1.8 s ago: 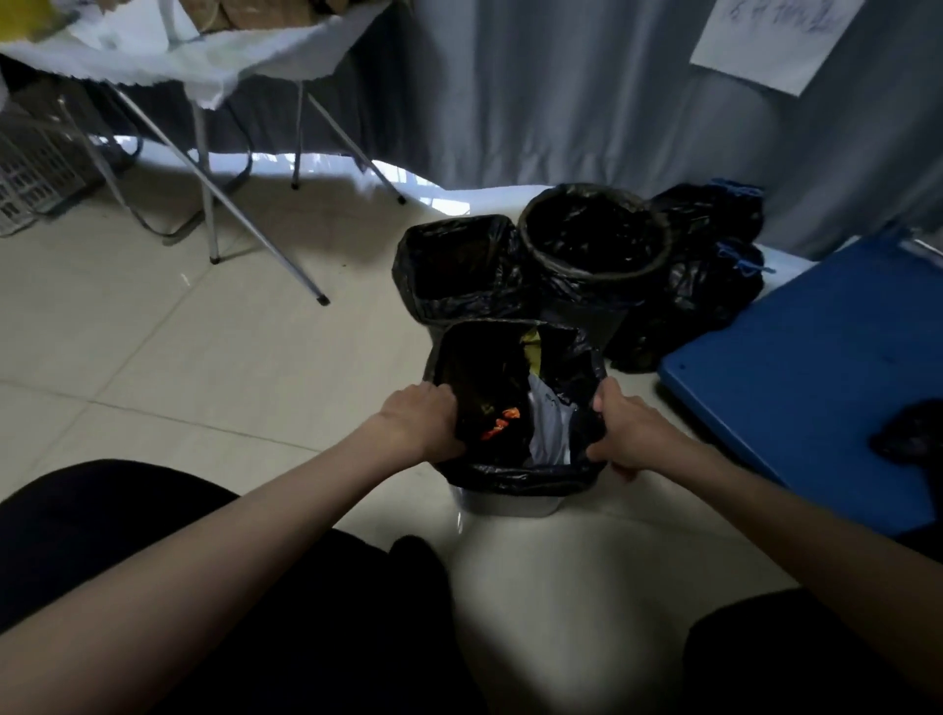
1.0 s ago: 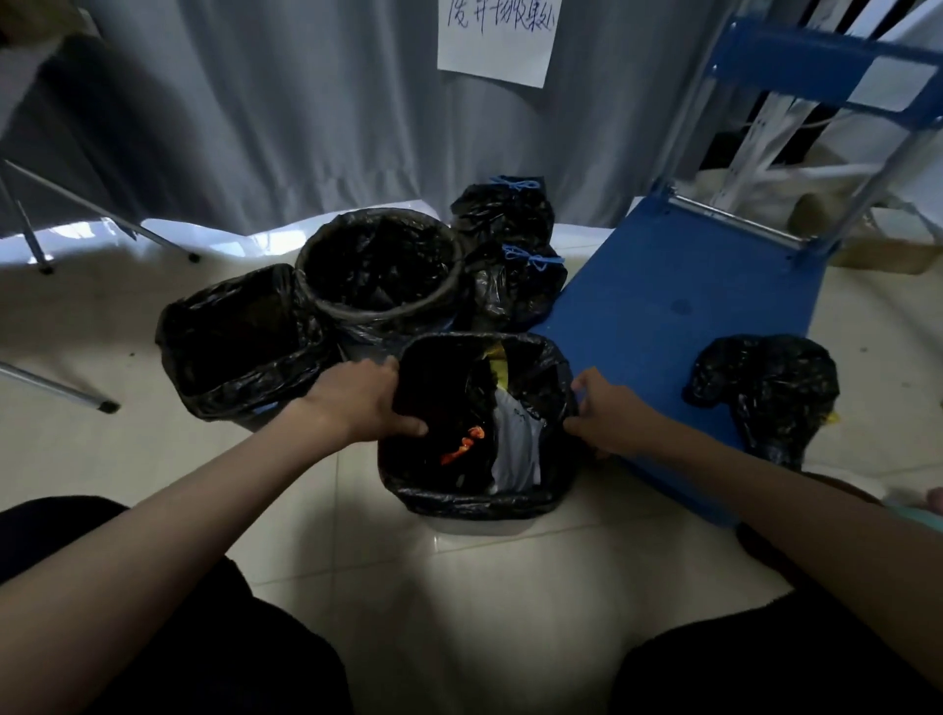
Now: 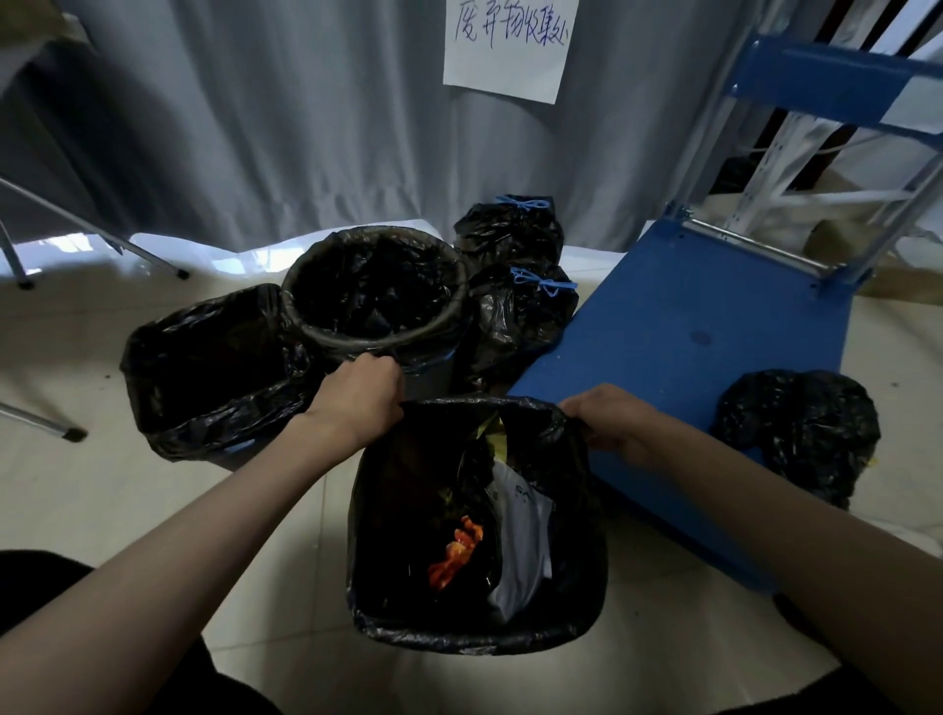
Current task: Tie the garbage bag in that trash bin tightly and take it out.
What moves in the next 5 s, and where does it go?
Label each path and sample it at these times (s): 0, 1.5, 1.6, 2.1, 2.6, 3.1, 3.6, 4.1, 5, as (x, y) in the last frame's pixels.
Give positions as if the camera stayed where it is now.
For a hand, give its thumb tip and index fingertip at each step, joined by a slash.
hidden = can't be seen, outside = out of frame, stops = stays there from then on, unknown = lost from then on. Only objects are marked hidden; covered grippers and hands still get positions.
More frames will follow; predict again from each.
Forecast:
translucent gray rectangular trash bin: (477, 523) (486, 530) (486, 533) (484, 531) (462, 528) (460, 499) (448, 539) stops
black garbage bag with blue drawstring: (477, 520) (486, 527) (486, 530) (483, 523) (462, 511) (460, 483) (458, 473) (449, 476) (442, 468)
left hand: (395, 408)/(392, 401) (474, 406)/(492, 388) (472, 404)/(480, 393) (428, 390)/(435, 381) (365, 419)/(349, 403) (372, 421)/(367, 404) (353, 415)/(341, 398) (362, 423)/(370, 428) (341, 443)/(342, 448)
right hand: (561, 419)/(558, 427) (513, 416)/(524, 407) (513, 443)/(525, 417) (570, 406)/(569, 404) (558, 424)/(585, 421) (555, 432)/(571, 432) (543, 468)/(549, 459) (548, 527)/(538, 514) (526, 517)/(520, 502)

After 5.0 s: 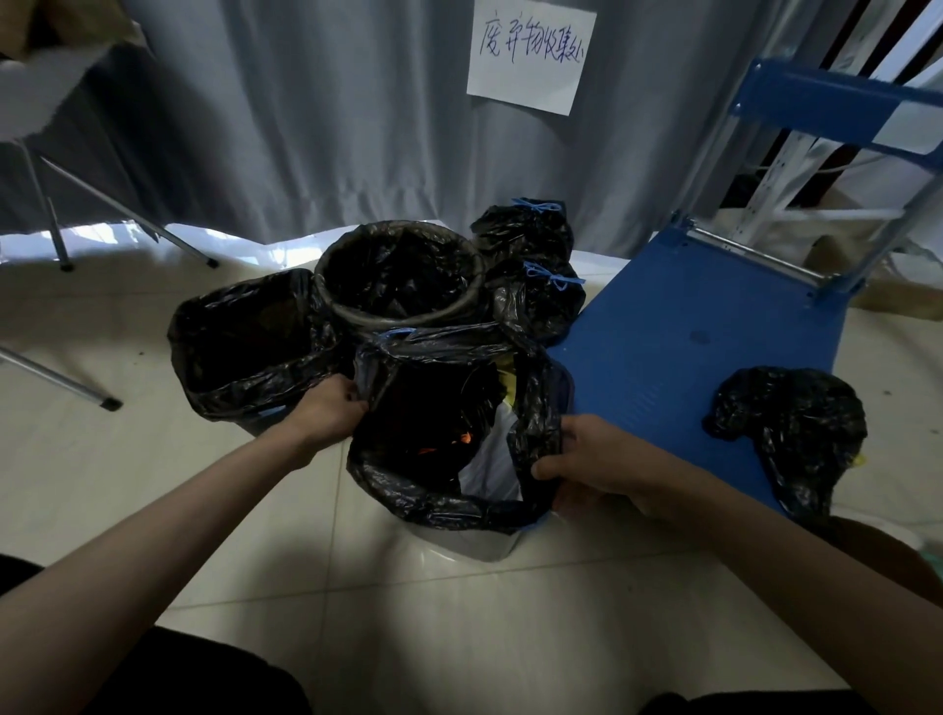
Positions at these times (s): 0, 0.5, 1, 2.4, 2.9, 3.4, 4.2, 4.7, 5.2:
black garbage bag with blue drawstring: (458, 431) (456, 426) (478, 408) (476, 411) (477, 410) (467, 447) (456, 455) (445, 461) (444, 456)
left hand: (367, 408)/(367, 413) (338, 426)/(337, 412) (379, 354)/(368, 335) (422, 406)/(405, 414) (467, 440)/(447, 436) (513, 454)/(507, 440) (541, 422)/(523, 411) (514, 421)/(499, 415) (511, 410)/(507, 409)
right hand: (533, 471)/(528, 457) (546, 459)/(537, 445) (560, 408)/(575, 377) (571, 370)/(583, 404) (567, 380)/(578, 405) (562, 393)/(561, 395) (544, 398)/(552, 403) (525, 420)/(531, 409) (515, 420)/(521, 417)

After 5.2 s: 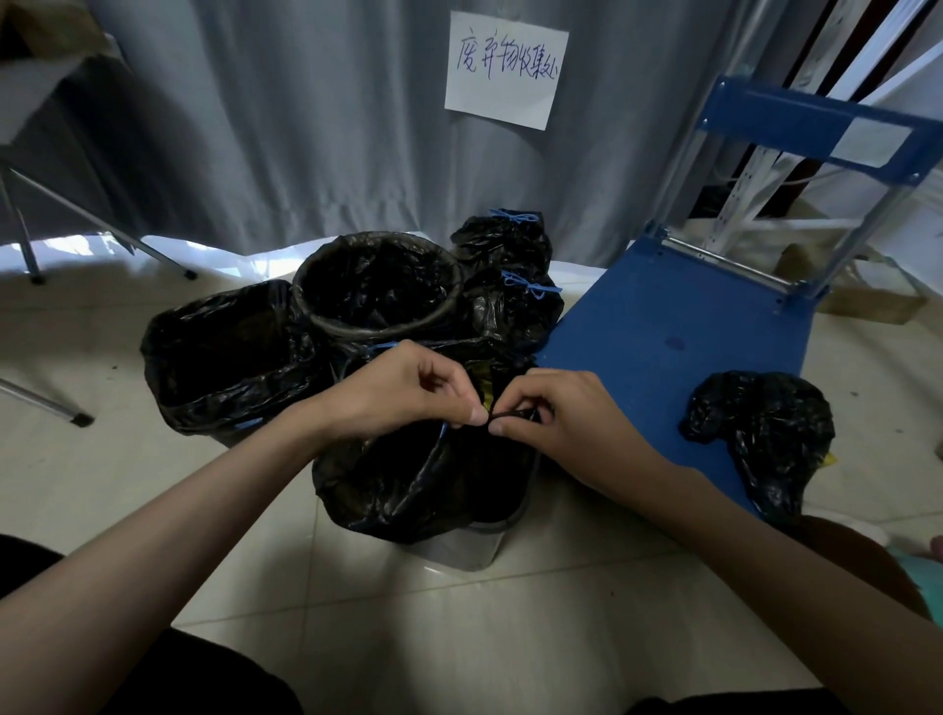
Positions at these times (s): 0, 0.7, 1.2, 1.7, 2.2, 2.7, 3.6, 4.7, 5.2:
black garbage bag with blue drawstring: (418, 464) (423, 442) (437, 441) (446, 450) (483, 405) (460, 439) (445, 439) stops
left hand: (485, 418)/(480, 417) (465, 352)/(466, 360) (497, 340)/(501, 339) (492, 328)/(496, 327) (496, 438)/(475, 434) (422, 385)/(431, 365) (443, 306)/(433, 317) (448, 401)/(432, 393) (477, 351)/(473, 348)
right hand: (489, 427)/(495, 424) (503, 442)/(520, 446) (477, 389)/(469, 393) (461, 405)/(455, 409) (544, 325)/(527, 364) (480, 377)/(506, 435) (445, 350)/(454, 357) (483, 293)/(473, 326) (464, 316)/(457, 345)

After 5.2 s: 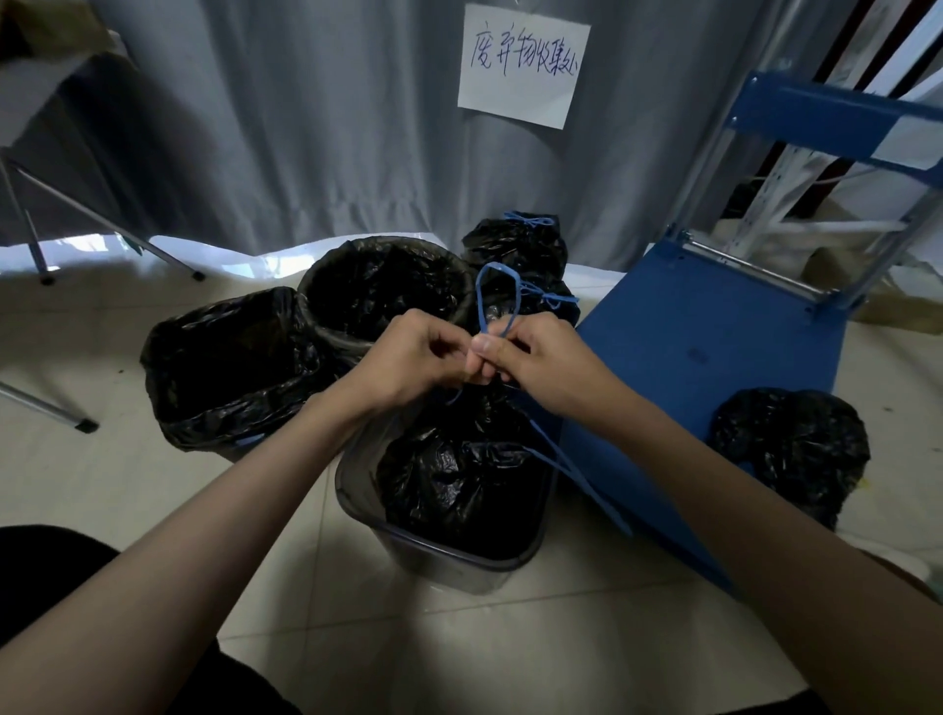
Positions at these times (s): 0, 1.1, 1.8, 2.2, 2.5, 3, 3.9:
left hand: (490, 374)/(485, 370) (469, 375)/(467, 370) (472, 365)/(471, 361) (495, 370)/(482, 366) (502, 367)/(484, 358) (492, 357)/(489, 353) (410, 352)/(409, 358)
right hand: (477, 338)/(469, 370) (518, 386)/(505, 423) (508, 337)/(490, 364) (480, 364)/(480, 395) (474, 385)/(471, 407) (476, 360)/(477, 408) (506, 344)/(499, 351)

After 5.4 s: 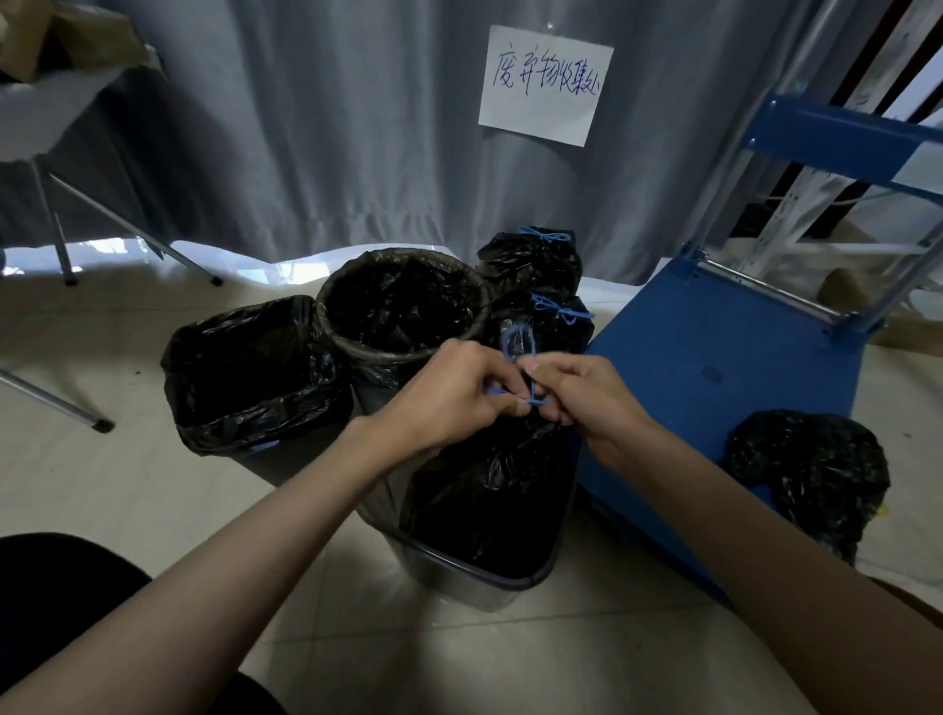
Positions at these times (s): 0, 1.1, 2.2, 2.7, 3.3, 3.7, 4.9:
black garbage bag with blue drawstring: (486, 484) (468, 470) (455, 489) (459, 488) (452, 490) (466, 479) (478, 483)
left hand: (525, 407)/(525, 401) (479, 369)/(485, 381) (443, 368)/(450, 371) (452, 363)/(439, 353) (429, 410)/(414, 403) (426, 378)/(414, 394) (450, 352)/(424, 375)
right hand: (528, 360)/(520, 368) (544, 336)/(566, 367) (492, 457)/(518, 477) (479, 451)/(496, 471) (480, 485)/(443, 480) (494, 381)/(477, 395) (510, 380)/(502, 395)

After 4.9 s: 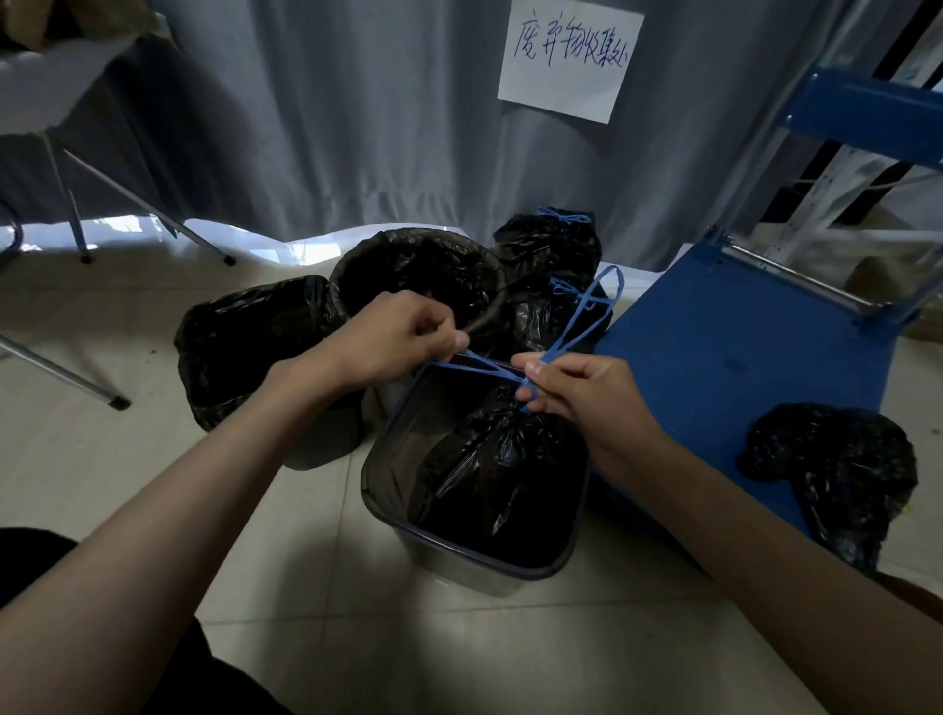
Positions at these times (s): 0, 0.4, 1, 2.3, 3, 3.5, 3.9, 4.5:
black garbage bag with blue drawstring: (494, 472) (491, 472) (494, 475) (489, 476) (488, 477) (480, 478) (477, 483) (480, 475)
left hand: (468, 336)/(441, 360) (504, 339)/(488, 355) (519, 404)/(507, 402) (493, 389)/(502, 410) (491, 404)/(485, 401) (477, 384)/(474, 387) stops
right hand: (529, 366)/(520, 382) (519, 372)/(510, 372) (524, 362)/(512, 364) (496, 381)/(515, 385) (508, 413)/(522, 427) (494, 452)/(515, 455) (478, 464)/(497, 469) (492, 459)/(525, 472)

